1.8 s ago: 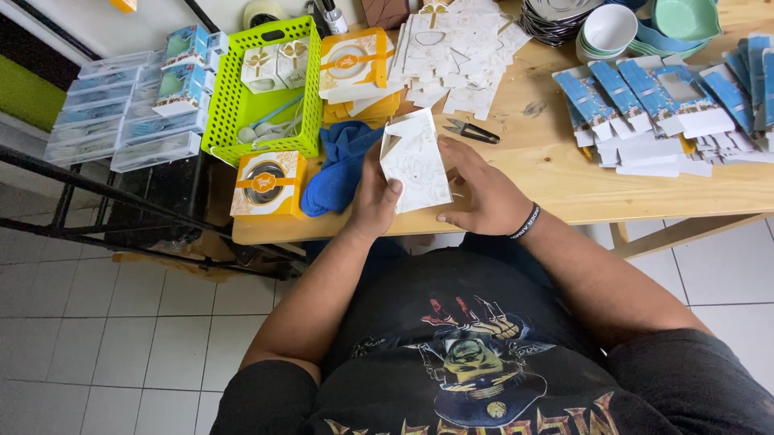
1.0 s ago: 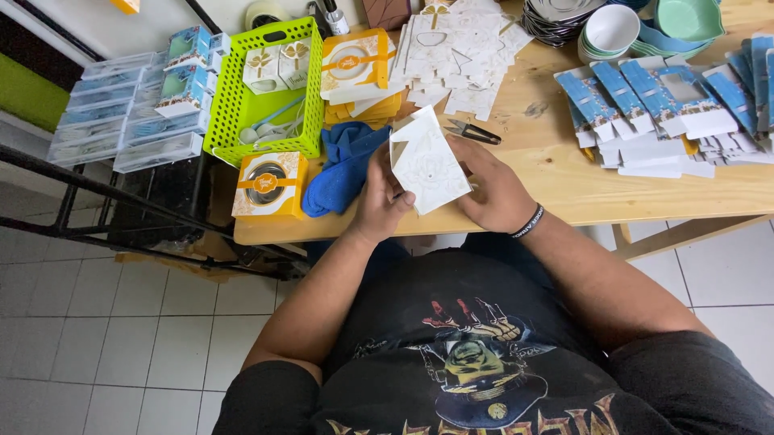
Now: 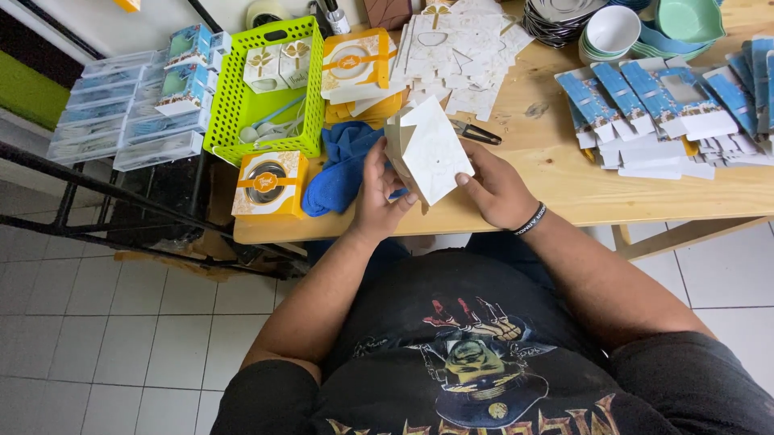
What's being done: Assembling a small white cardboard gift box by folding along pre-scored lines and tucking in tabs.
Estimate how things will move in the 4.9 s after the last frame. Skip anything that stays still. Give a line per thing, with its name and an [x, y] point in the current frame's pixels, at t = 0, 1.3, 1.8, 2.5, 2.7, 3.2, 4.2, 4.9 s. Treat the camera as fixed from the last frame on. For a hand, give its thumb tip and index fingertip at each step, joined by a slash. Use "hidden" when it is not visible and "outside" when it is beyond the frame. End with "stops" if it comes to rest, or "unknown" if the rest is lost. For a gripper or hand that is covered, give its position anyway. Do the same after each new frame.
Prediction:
right hand: [461, 170]/[449, 139] [473, 155]/[458, 141] [462, 163]/[454, 142] [458, 172]/[455, 144] [459, 176]/[455, 146] [459, 174]/[455, 146] [457, 176]/[454, 145] [453, 178]/[452, 149]

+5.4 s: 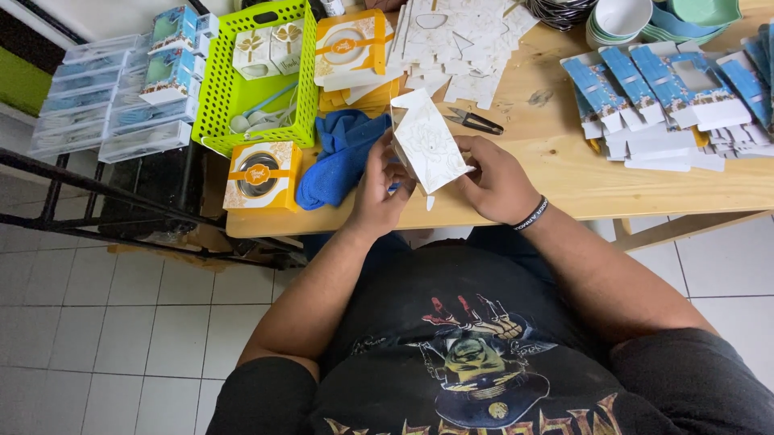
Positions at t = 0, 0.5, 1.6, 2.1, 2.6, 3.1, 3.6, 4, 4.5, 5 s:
small white cardboard gift box: [428, 141] [430, 141] [420, 151] [421, 155] [424, 154] [428, 155] [431, 163] stops
left hand: [413, 178]/[390, 131] [417, 179]/[391, 129] [416, 183]/[387, 132] [408, 179]/[387, 142] [399, 175]/[388, 138] [406, 179]/[386, 132] [420, 188]/[398, 132] [417, 185]/[401, 138] stops

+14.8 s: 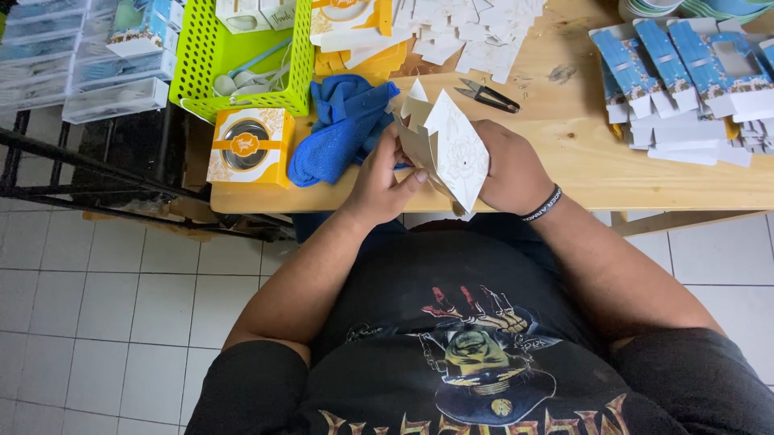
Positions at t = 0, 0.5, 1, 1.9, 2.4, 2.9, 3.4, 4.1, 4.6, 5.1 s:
small white cardboard gift box: [445, 147] [445, 147] [445, 147] [445, 148] [444, 147] [431, 159] [433, 144] [403, 134] [412, 145] [436, 157]
left hand: [427, 171]/[411, 113] [427, 172]/[412, 115] [427, 172]/[412, 115] [426, 172]/[411, 114] [430, 172]/[414, 114] [434, 215]/[409, 105] [429, 182]/[398, 107] [377, 134]/[376, 97] [412, 167]/[360, 94] [437, 211]/[378, 114]
right hand: [453, 168]/[456, 133] [454, 167]/[456, 130] [454, 168]/[457, 130] [451, 169]/[456, 130] [457, 163]/[456, 134] [439, 170]/[442, 130] [461, 152]/[462, 115] [461, 165]/[459, 158] [450, 188]/[449, 129] [460, 200]/[479, 123]

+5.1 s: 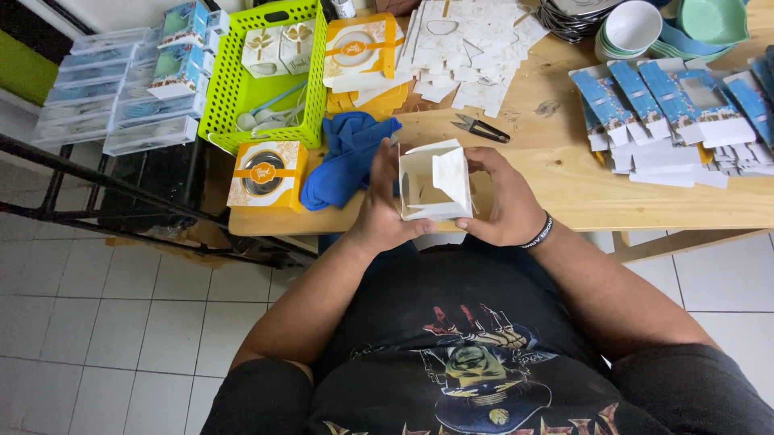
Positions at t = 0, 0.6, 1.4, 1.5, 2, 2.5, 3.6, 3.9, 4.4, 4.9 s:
small white cardboard gift box: [434, 181] [433, 180] [434, 188] [434, 188] [435, 187] [434, 197] [442, 193] [443, 197] [438, 192] [435, 197]
left hand: [437, 230]/[382, 144] [435, 214]/[400, 150] [426, 216]/[408, 162] [433, 216]/[406, 161] [447, 237]/[410, 167] [433, 224]/[417, 149] [433, 226]/[410, 158] [425, 229]/[407, 167] [422, 221]/[409, 167] [437, 231]/[416, 162]
right hand: [457, 220]/[472, 151] [455, 208]/[452, 165] [453, 212]/[439, 175] [455, 209]/[441, 179] [470, 181]/[465, 177] [476, 176]/[473, 179] [486, 224]/[479, 185] [481, 233]/[468, 195] [469, 224]/[455, 181] [457, 224]/[454, 201]

